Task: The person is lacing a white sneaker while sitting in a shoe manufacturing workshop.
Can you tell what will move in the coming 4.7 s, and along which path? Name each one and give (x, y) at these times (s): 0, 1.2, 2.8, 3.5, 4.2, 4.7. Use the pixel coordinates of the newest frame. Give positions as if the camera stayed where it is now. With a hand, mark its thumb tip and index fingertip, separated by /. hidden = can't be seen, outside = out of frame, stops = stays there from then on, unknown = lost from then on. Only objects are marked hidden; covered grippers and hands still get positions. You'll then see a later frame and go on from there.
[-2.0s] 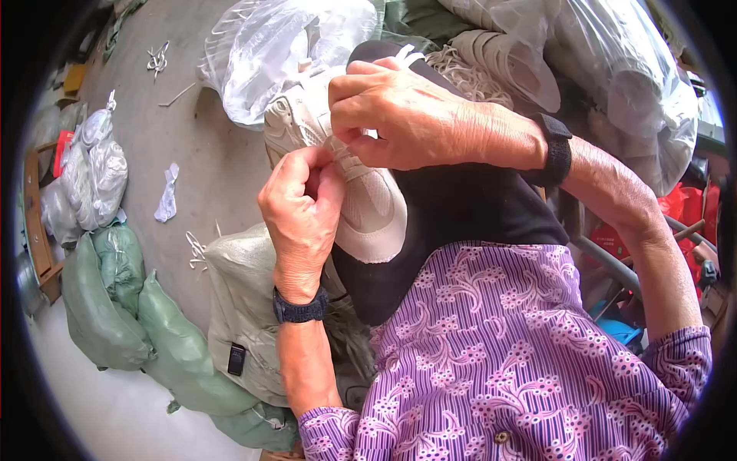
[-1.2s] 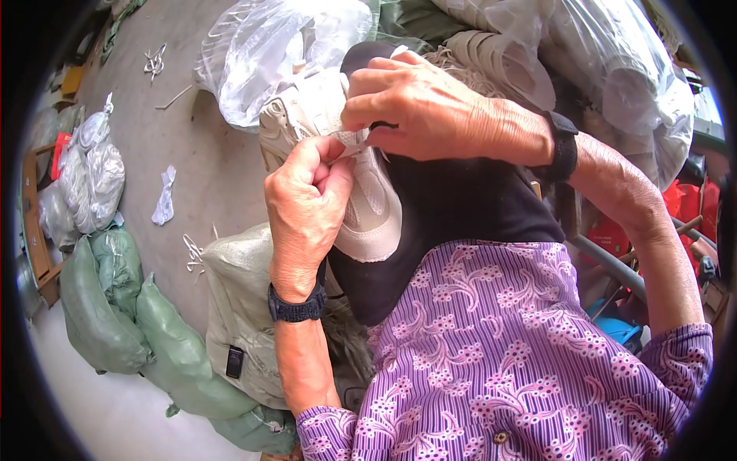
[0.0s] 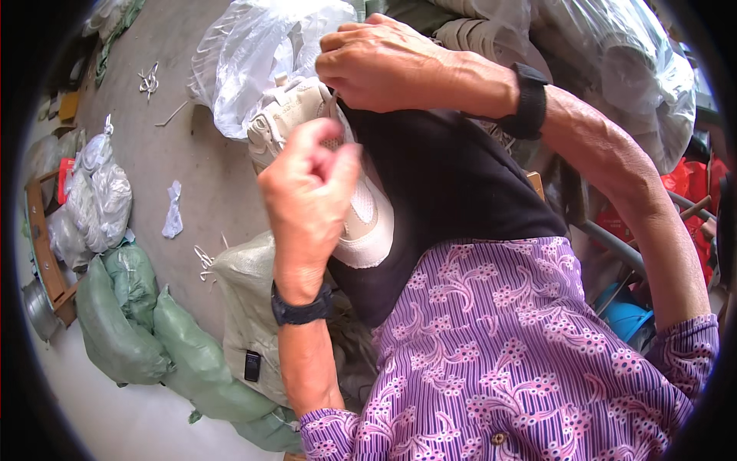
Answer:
white sneaker: (346, 179) (332, 187) (316, 173) (316, 173) (321, 172) (324, 177)
flat white shoelace: (335, 115) (357, 143) (392, 169) (324, 164) (320, 162) (320, 170)
left hand: (351, 151)/(340, 137) (343, 137)/(337, 136) (131, 361)/(150, 373) (142, 381)/(140, 365) (221, 234)/(233, 219) (276, 186)/(283, 186)
right hand: (344, 81)/(337, 76) (410, 124)/(406, 111) (682, 99)/(685, 89) (375, 118)/(369, 114) (362, 129)/(352, 123) (358, 130)/(348, 129)

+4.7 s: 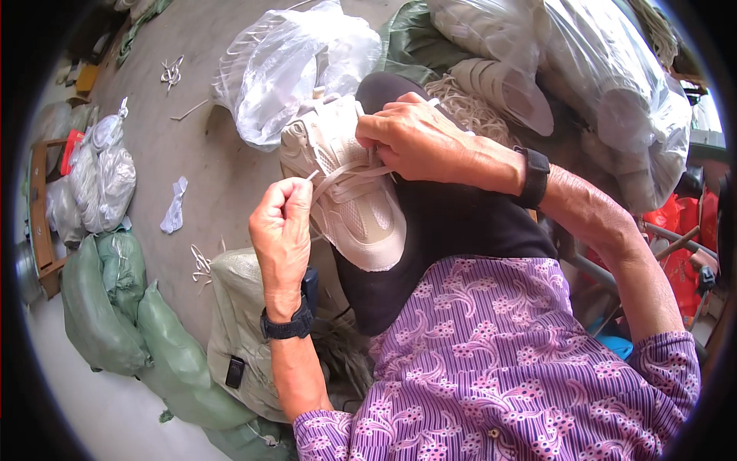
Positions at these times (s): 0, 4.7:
flat white shoelace: (344, 175) (371, 163)
left hand: (303, 183)/(308, 185) (325, 358)/(334, 353)
right hand: (382, 145)/(374, 142) (470, 225)/(478, 218)

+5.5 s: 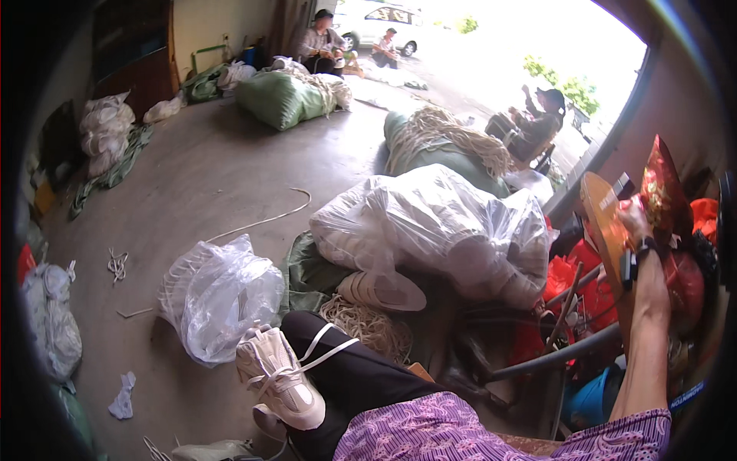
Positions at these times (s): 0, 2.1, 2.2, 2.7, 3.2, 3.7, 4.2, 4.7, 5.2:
scissors with yellow and red handles: (622, 230) (380, 264) (354, 285) (307, 285) (342, 143) (336, 127) stops
left hand: outside outside/(301, 448) (309, 435)/(300, 428) (266, 356)/(261, 347) (285, 354)/(280, 352) (298, 372)/(295, 367) (271, 348)/(262, 341) (236, 381)/(196, 352) (213, 427)/(100, 348)
right hand: (610, 211)/(614, 213) (404, 237)/(405, 233) (362, 276)/(364, 270) (311, 274)/(313, 275) (356, 131)/(361, 139) (336, 264)/(335, 266) (304, 303)/(301, 301) (302, 302)/(294, 295) (331, 336)/(320, 328)

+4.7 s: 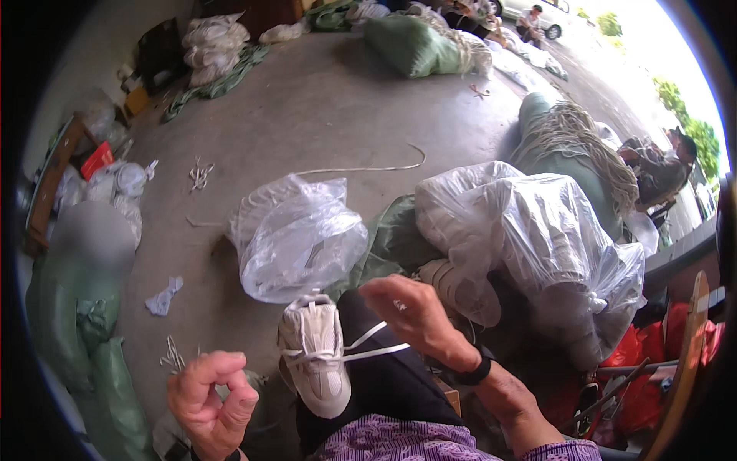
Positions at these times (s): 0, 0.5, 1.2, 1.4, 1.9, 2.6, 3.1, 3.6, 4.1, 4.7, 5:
flat white shoelace: (336, 355) (339, 348) (341, 345) (348, 343) (339, 324) (387, 312) (322, 334) (299, 343) (343, 333) (322, 345) (329, 348)
left hand: (251, 393)/(221, 344) outside/(103, 355) (201, 428)/(157, 387) (278, 376)/(272, 368) (300, 343)/(300, 340) (299, 344)/(298, 346) (302, 360)/(295, 362) (177, 357)/(197, 371) (248, 334)/(242, 323) (302, 352)/(305, 346) (291, 355)/(298, 347)
right hand: (373, 303)/(368, 291) (385, 363)/(375, 355) (371, 345)/(364, 341) (362, 341)/(357, 338) (331, 334)/(329, 333) (313, 342)/(309, 341) (342, 338)/(344, 335) (332, 336)/(331, 333) (460, 274)/(458, 269) (344, 331)/(344, 328) (374, 316)/(376, 314)

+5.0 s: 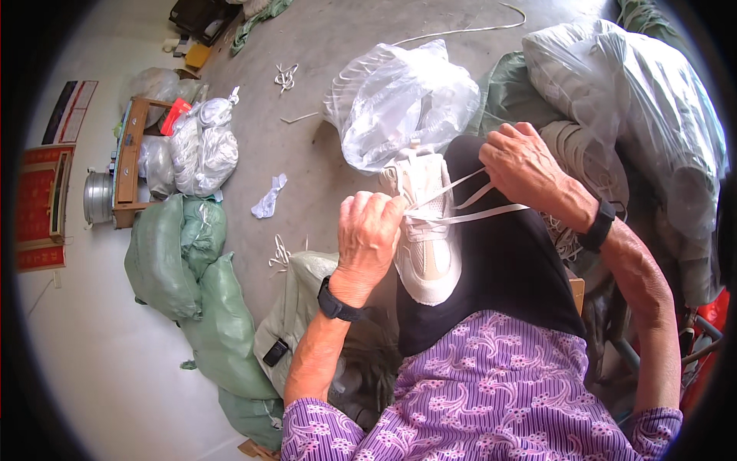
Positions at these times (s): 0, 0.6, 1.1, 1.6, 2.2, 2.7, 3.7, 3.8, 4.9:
flat white shoelace: (443, 217) (441, 211) (443, 213) (445, 199) (440, 203) (509, 180) (465, 196) (462, 197) (458, 189)
left hand: (395, 217)/(401, 206) (398, 206)/(393, 195) (410, 215)/(396, 195) (414, 214)/(403, 196) (434, 208)/(436, 205) (439, 199)/(442, 204) (447, 198)/(448, 190) (448, 198)/(450, 191) (445, 199)/(443, 194)
right hand: (494, 167)/(496, 165) (569, 132)/(572, 132) (532, 148)/(531, 139) (482, 185)/(492, 186) (452, 208)/(458, 207) (458, 204)/(458, 201) (448, 152)/(449, 151) (446, 141)/(446, 141) (469, 129)/(468, 139)

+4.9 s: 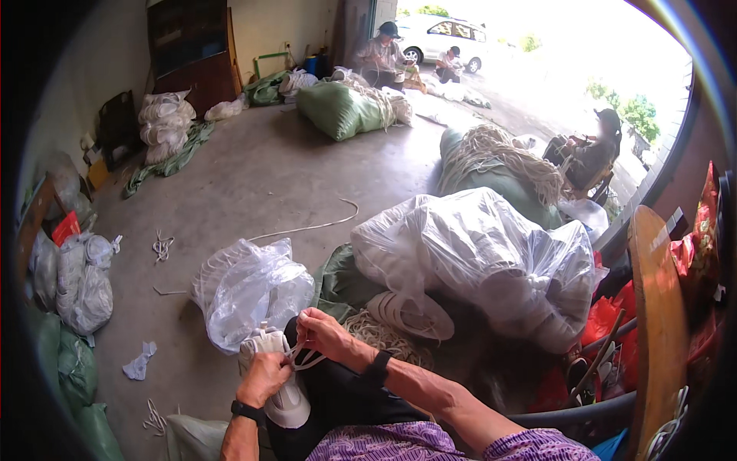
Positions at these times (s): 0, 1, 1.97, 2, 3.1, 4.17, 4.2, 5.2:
white sneaker: (278, 380) (267, 398) (281, 389) stops
flat white shoelace: (299, 357) (284, 364) (278, 373) stops
left hand: (291, 366)/(290, 363) (272, 357)/(274, 362) (257, 359)/(258, 361) (255, 356)/(256, 360) (206, 356)/(216, 356) unknown
right hand: (301, 315)/(301, 322) (420, 236)/(413, 232) (293, 351)/(295, 345) (292, 354)/(293, 349) (453, 289)/(443, 283) (311, 360)/(313, 359) (311, 360)/(313, 360) (304, 364)/(306, 360)

